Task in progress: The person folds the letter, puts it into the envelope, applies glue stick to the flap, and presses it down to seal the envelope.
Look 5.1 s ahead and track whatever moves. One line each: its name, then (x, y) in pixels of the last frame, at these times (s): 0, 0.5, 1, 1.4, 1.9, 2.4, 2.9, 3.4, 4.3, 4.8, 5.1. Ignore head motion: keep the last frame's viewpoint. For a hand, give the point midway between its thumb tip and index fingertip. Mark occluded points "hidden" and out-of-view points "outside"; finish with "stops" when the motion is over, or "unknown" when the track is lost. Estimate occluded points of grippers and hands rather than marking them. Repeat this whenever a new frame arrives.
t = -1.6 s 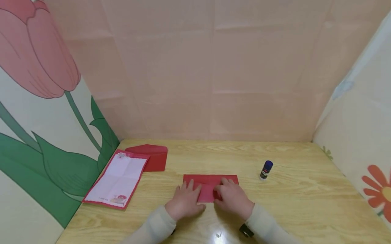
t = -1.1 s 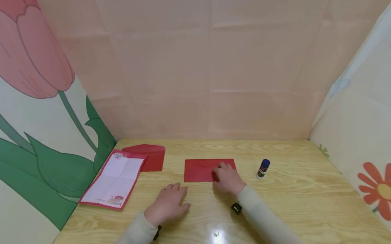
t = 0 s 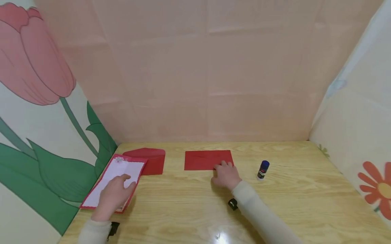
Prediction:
white letter with red border: (116, 181) (119, 183) (120, 183) (120, 183) (125, 182) (135, 183) (159, 178) (191, 179) (207, 192) (208, 199) (208, 195)
left hand: (139, 182) (111, 183) (112, 188) (111, 188) (109, 184) (121, 182) (146, 174) (176, 174) (190, 181) (193, 181) (198, 180)
right hand: (221, 174) (222, 173) (223, 173) (223, 172) (225, 172) (225, 175) (221, 179) (221, 181) (233, 176) (232, 176) (230, 176)

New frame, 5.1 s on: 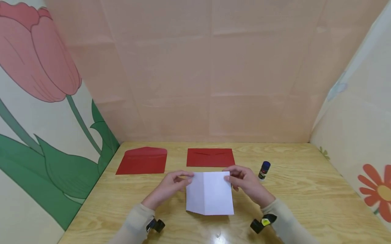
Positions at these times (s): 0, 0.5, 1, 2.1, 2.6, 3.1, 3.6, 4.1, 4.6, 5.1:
white letter with red border: (210, 193) (206, 192) (203, 200) (208, 193) (209, 192) (206, 182) (205, 177) (208, 176) (212, 174) (217, 175)
left hand: (200, 179) (206, 177) (209, 182) (209, 187) (205, 186) (198, 182) (197, 181) (199, 180) (188, 172) (144, 163)
right hand: (231, 176) (222, 177) (215, 181) (220, 177) (224, 177) (230, 175) (229, 173) (227, 175) (228, 175) (232, 175)

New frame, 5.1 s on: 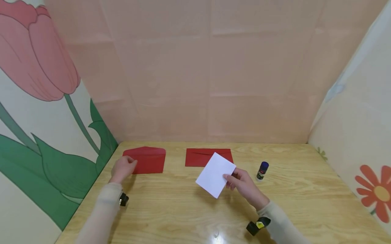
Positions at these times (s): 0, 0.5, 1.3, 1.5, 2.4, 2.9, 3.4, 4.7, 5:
white letter with red border: (216, 175) (215, 177) (214, 178) (215, 178) (217, 179) (218, 175) (217, 167) (211, 172) (210, 174)
red envelope: (142, 161) (143, 160) (144, 166) (146, 169) (162, 181) (176, 187) (195, 188) (211, 190) (212, 189)
left hand: (142, 163) (131, 171) (131, 175) (131, 177) (143, 189) (155, 189) (173, 191) (188, 195) (189, 195)
right hand: (231, 176) (231, 177) (229, 177) (230, 177) (232, 179) (233, 172) (231, 166) (224, 168) (220, 173)

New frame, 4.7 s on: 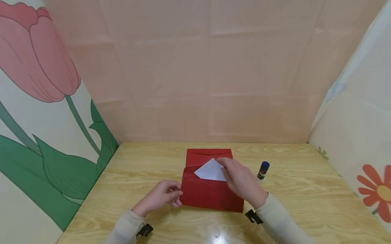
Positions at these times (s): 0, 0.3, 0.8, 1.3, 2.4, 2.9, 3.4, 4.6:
red envelope: (212, 190) (212, 190) (213, 190) (214, 193) (213, 200) (214, 197) (211, 195) (211, 190)
left hand: (189, 195) (189, 195) (192, 196) (193, 197) (195, 205) (204, 222) (200, 216) (202, 215)
right hand: (225, 168) (221, 173) (218, 183) (217, 187) (215, 194) (216, 193) (221, 196) (248, 163)

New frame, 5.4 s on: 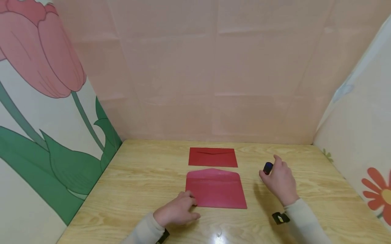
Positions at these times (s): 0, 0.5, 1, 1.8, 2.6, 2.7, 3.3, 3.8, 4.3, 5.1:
glue stick: (266, 171) (262, 172) (225, 190) (215, 194) (217, 188) (216, 185) (220, 185) (254, 168) (223, 169) (191, 173)
blue glue stick cap: (268, 166) (265, 165) (220, 179) (199, 190) (202, 186) (200, 183) (203, 185) (176, 170) (196, 201) (196, 207)
left hand: (206, 213) (208, 208) (219, 182) (212, 194) (214, 189) (213, 188) (216, 188) (190, 173) (207, 206) (206, 212)
right hand: (276, 164) (268, 171) (226, 189) (223, 198) (226, 189) (226, 186) (219, 184) (253, 166) (225, 171) (194, 177)

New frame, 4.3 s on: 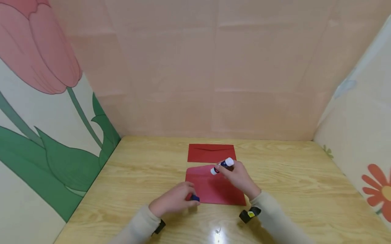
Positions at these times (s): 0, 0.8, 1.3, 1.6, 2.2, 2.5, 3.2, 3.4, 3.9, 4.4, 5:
glue stick: (222, 166) (189, 170) (194, 173) (201, 173) (211, 175) (219, 175) (234, 172) (232, 171) (242, 170) (240, 172) (204, 164)
right hand: (224, 168) (193, 174) (197, 178) (204, 179) (213, 178) (221, 179) (238, 177) (237, 175) (243, 175) (244, 177) (208, 166)

